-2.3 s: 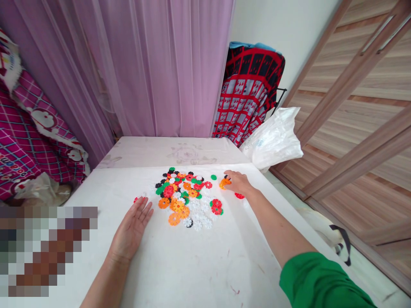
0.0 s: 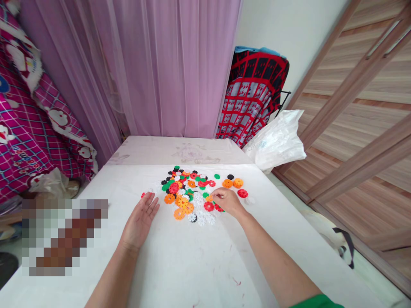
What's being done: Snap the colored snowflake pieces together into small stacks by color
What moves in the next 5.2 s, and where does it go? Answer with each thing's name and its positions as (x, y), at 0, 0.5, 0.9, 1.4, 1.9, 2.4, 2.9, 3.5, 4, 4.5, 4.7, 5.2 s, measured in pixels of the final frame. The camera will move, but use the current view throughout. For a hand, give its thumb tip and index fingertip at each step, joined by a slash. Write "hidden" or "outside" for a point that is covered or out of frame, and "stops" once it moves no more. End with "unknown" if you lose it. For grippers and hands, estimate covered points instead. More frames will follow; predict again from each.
orange snowflake piece: (209, 198) (234, 180) (236, 181) stops
left hand: (144, 199)/(150, 194) (145, 199)/(150, 194) (144, 199)/(150, 194) (144, 199)/(150, 194) (144, 199)/(150, 194) (144, 199)/(150, 194) (146, 199)/(151, 194) (185, 227)/(180, 209) (186, 229)/(187, 213) (182, 227)/(179, 212) (181, 228)/(179, 213) (181, 230)/(180, 214)
right hand: (215, 195)/(211, 197) (236, 180)/(233, 180) (233, 182)/(231, 184) (233, 192)/(229, 189) (232, 189)/(230, 187) (231, 190)/(229, 189) (226, 206)/(222, 202) (198, 208)/(193, 200) (204, 226)/(195, 223) (224, 213)/(226, 200) (223, 213)/(226, 199) (218, 215)/(220, 202)

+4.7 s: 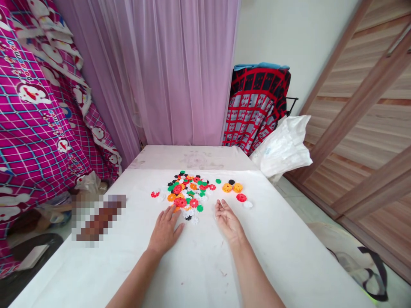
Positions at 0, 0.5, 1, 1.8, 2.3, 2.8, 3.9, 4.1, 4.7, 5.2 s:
red snowflake piece: (194, 203) (194, 203) (193, 204) (243, 195) (244, 197) (241, 198) (241, 198) (241, 198) hidden hidden
red snowflake piece: (182, 203) (182, 203) (182, 203) (182, 203) (182, 203) (182, 203) (247, 193) (245, 195) (242, 195) (239, 195)
left hand: (181, 223)/(181, 211) (181, 225)/(181, 212) (180, 226)/(181, 214) (178, 226)/(181, 215) (177, 226)/(181, 215) (178, 226)/(182, 215) (169, 218)/(172, 212) stops
right hand: (219, 213)/(222, 201) (214, 215)/(217, 204) (196, 207)/(195, 202) (238, 197)/(248, 189) (242, 196)/(250, 188) (220, 205)/(216, 202) (244, 195)/(248, 193) (243, 196)/(248, 195) (227, 197)/(225, 195) (179, 209)/(176, 202)

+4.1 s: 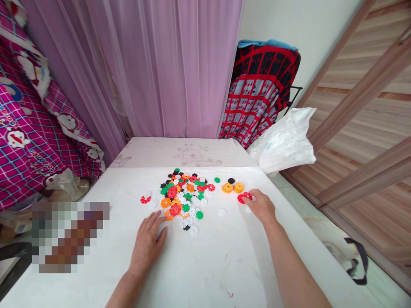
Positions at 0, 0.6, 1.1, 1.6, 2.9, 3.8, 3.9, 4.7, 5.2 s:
red snowflake piece: (175, 210) (175, 210) (175, 211) (222, 195) (243, 198) (243, 198) (243, 198) (243, 198) hidden
red snowflake piece: (211, 187) (211, 187) (211, 187) (211, 187) (210, 188) (211, 192) (211, 193) (213, 198) (245, 196)
right hand: (244, 197)/(249, 195) (228, 199)/(226, 197) (175, 215)/(172, 207) (221, 199)/(223, 189) (214, 189)/(208, 183) (211, 195)/(211, 189) (209, 197)/(212, 192) (213, 201)/(216, 193) (243, 197)/(249, 191)

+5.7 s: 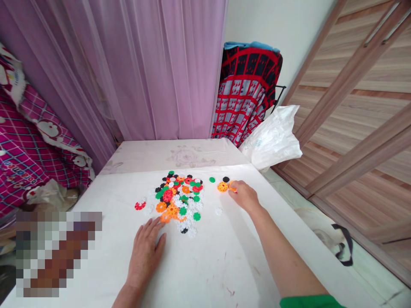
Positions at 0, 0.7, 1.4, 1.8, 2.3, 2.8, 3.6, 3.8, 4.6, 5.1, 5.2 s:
red snowflake piece: (197, 189) (198, 198) (199, 194) (195, 195) (195, 193) (220, 189) (238, 195) (238, 195) (238, 196) hidden hidden
red snowflake piece: hidden hidden hidden (198, 197) (198, 197) (198, 197) (198, 197) (198, 197) (205, 195) (241, 193) (240, 193)
right hand: (230, 192)/(230, 189) (201, 201)/(196, 201) (199, 195)/(199, 189) (204, 193)/(202, 192) (193, 196)/(195, 191) (219, 192)/(221, 185) (239, 195)/(241, 189) (229, 195)/(226, 190) (205, 197)/(204, 188) (240, 194)/(241, 185) (239, 195)/(240, 186)

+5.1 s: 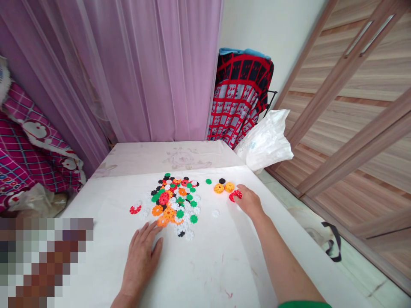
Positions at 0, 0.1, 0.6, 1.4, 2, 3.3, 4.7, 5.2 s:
red snowflake piece: (184, 182) (184, 182) (184, 182) (187, 188) (220, 194) (235, 196) stops
right hand: (236, 195)/(237, 187) (235, 196)/(236, 188) (209, 197)/(205, 193) (187, 191)/(188, 185) (218, 197)/(218, 193) (234, 196)/(234, 189) (204, 205)/(202, 200) (204, 206)/(205, 200)

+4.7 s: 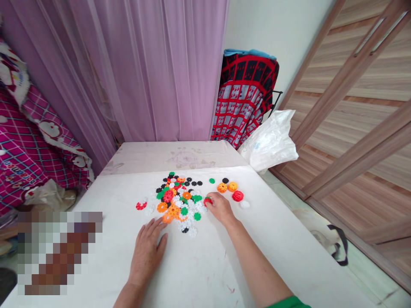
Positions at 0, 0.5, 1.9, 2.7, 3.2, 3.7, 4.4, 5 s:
red snowflake piece: (208, 202) (207, 202) (238, 196) stops
green snowflake piece: (197, 216) (197, 216) (197, 216) (197, 216) (196, 220) (199, 219) (203, 218) (198, 239)
left hand: (163, 234)/(166, 224) (164, 234)/(166, 224) (164, 234)/(166, 225) (161, 231)/(167, 223) (176, 236)/(176, 219) (172, 221)/(169, 207) (161, 221)/(159, 208) (152, 221)/(152, 210)
right hand: (207, 203)/(205, 198) (208, 204)/(208, 198) (221, 213)/(216, 213) (218, 215)/(214, 214) (196, 223)/(192, 212) (192, 216)/(191, 208) (202, 214)/(200, 208) (203, 214)/(197, 210)

